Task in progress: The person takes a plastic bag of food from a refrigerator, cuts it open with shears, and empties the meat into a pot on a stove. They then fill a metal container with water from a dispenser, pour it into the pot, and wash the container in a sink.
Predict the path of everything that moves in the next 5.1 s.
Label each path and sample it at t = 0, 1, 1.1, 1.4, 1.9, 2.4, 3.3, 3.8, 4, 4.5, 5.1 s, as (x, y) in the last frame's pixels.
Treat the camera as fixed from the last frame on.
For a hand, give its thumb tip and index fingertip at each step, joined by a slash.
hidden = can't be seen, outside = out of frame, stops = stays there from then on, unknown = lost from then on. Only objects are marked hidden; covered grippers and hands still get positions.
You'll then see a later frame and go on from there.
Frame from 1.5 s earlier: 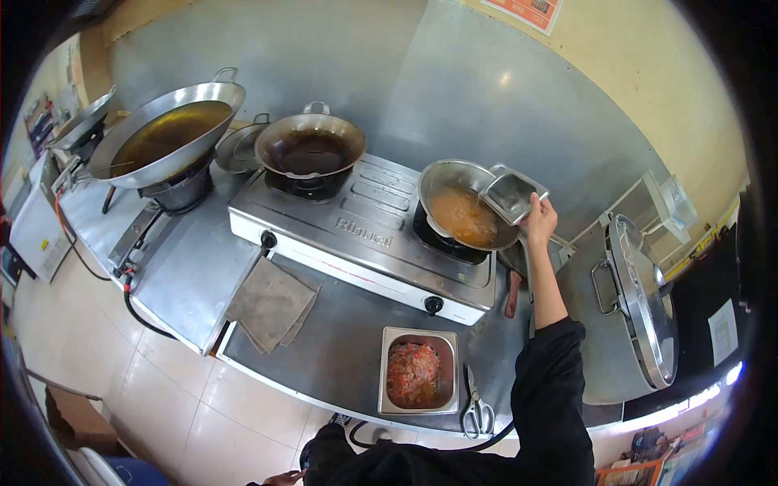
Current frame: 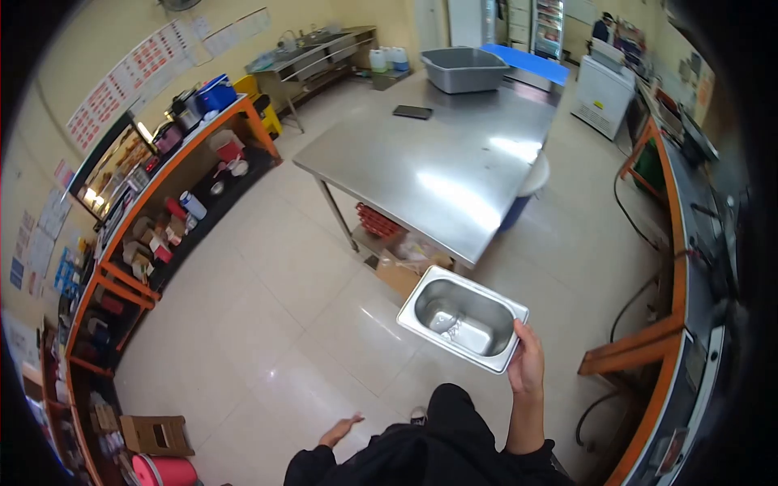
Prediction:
small rectangular steel container: (463, 318) (300, 100) (304, 93) (323, 93) (305, 67) (300, 47) (300, 44) (316, 79) (311, 85) (365, 125) hidden
left hand: (360, 415)/(365, 420) (246, 269)/(248, 274) (238, 244)/(238, 249) (239, 169)/(244, 175) (247, 154)/(250, 160) (257, 121)/(257, 126) (267, 100)/(266, 103) (278, 115)/(277, 116) (288, 114)/(287, 115) (305, 104)/(303, 108) (304, 99)/(304, 103)
right hand: (523, 321)/(510, 315) (317, 91)/(316, 92) (318, 85)/(318, 86) (331, 87)/(333, 89) (309, 63)/(311, 64) (302, 45)/(304, 46) (301, 46)/(303, 46) (306, 81)/(309, 83) (297, 88)/(301, 91) (349, 127)/(359, 131) (342, 88)/(337, 88)

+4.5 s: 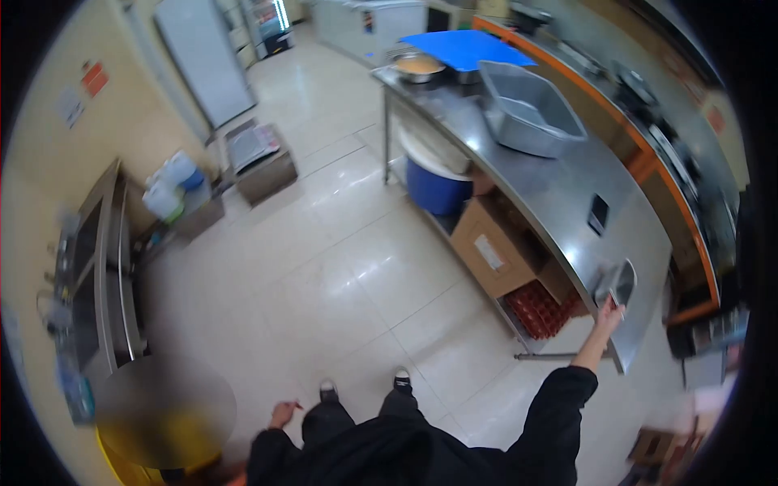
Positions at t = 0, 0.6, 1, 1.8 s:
left hand: (296, 400)/(300, 406) (247, 389)/(250, 391) (115, 311)/(121, 307) (109, 335)/(109, 335)
right hand: (624, 303)/(617, 296) (309, 303)/(304, 315) (206, 251)/(212, 257) (76, 292)/(77, 295)

